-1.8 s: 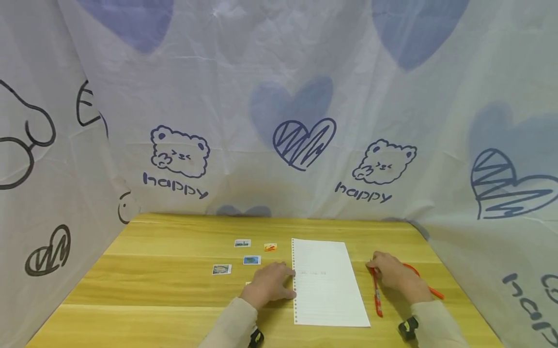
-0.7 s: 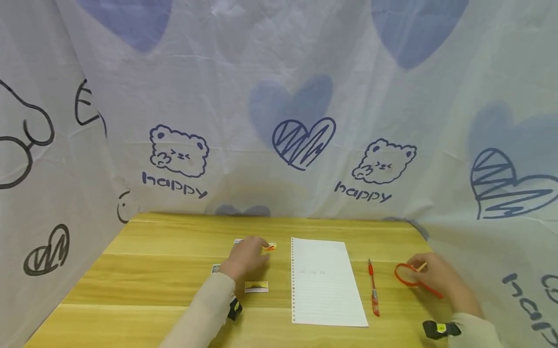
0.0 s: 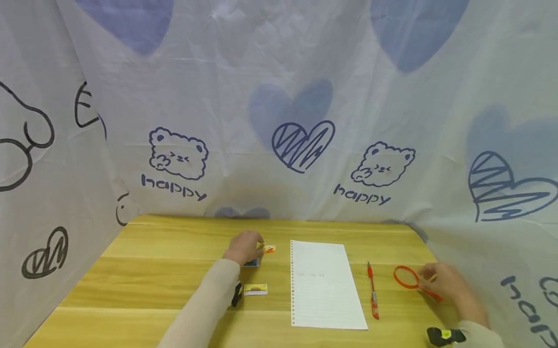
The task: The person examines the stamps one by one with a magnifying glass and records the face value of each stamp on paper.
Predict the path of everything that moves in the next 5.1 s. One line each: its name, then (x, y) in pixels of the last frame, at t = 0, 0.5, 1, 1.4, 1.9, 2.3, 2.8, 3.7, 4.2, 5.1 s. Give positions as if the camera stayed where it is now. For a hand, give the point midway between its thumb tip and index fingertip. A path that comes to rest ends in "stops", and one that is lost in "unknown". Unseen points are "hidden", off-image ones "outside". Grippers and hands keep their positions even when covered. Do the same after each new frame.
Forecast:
red magnifying glass: (412, 281) (413, 281) (412, 281) (407, 273) (371, 252) (348, 242) (328, 241) (299, 243) (287, 244) (282, 246)
right hand: (410, 274) (413, 281) (413, 284) (408, 276) (373, 255) (351, 245) (333, 242) (305, 243) (294, 243) (289, 243)

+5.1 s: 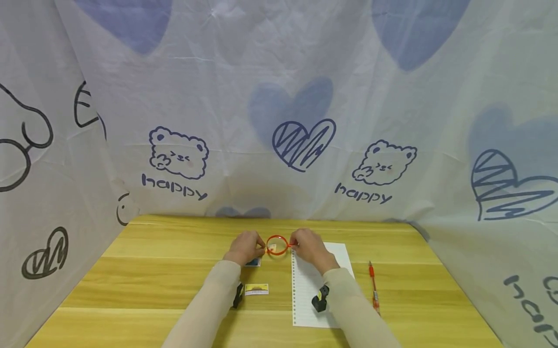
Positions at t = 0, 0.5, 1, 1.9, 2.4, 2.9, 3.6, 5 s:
red magnifying glass: (282, 246) (282, 246) (282, 246) (329, 244) (369, 252) (397, 262) (403, 273) (407, 276)
left hand: (265, 245) (265, 246) (265, 245) (265, 246) (266, 245) (265, 245) (264, 243) (291, 266)
right hand: (289, 242) (289, 243) (289, 242) (335, 244) (371, 253) (398, 263) (404, 273) (407, 277)

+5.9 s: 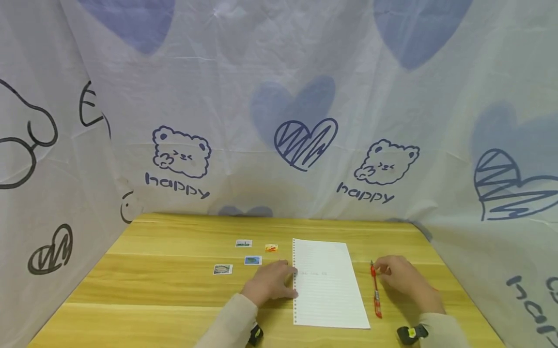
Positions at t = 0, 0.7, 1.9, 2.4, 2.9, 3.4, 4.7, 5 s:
red pen: (376, 289) (376, 290) (379, 293) (374, 292) (370, 292) (376, 260) (372, 253) (370, 257)
right hand: (371, 269) (367, 274) (366, 273) (368, 276) (364, 275) (361, 263) (347, 256) (342, 258)

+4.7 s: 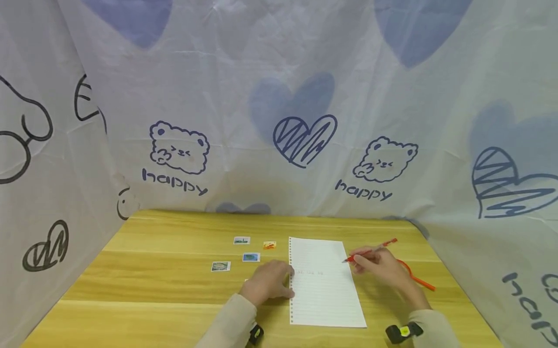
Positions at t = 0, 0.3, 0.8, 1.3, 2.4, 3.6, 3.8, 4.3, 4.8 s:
red pen: (370, 250) (368, 255) (356, 252) (356, 256) (353, 258) (353, 258) (353, 258) (355, 258) (357, 257)
right hand: (346, 253) (341, 255) (331, 255) (329, 261) (328, 265) (330, 265) stops

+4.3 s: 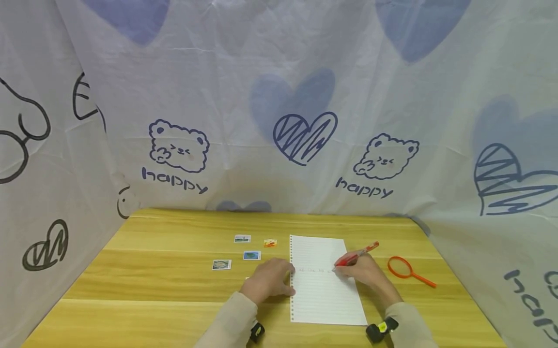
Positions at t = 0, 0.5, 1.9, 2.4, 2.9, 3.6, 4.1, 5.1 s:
red pen: (356, 256) (358, 255) (366, 252) (371, 257) (372, 271) (377, 284) (376, 286) (378, 290)
right hand: (333, 263) (334, 262) (341, 256) (352, 253) (361, 256) (365, 260) (366, 264) (366, 266)

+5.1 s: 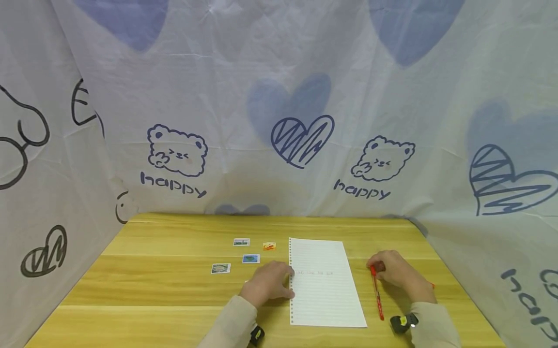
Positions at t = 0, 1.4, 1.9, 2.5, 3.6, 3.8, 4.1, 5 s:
red magnifying glass: (407, 273) (407, 273) (407, 273) (407, 273) (406, 273) (406, 272) (405, 273) (365, 248)
left hand: (291, 279) (290, 280) (270, 257) (236, 240) stops
right hand: (365, 268) (369, 262) (388, 262) (403, 268) (406, 270) (407, 271) (407, 272) (368, 250)

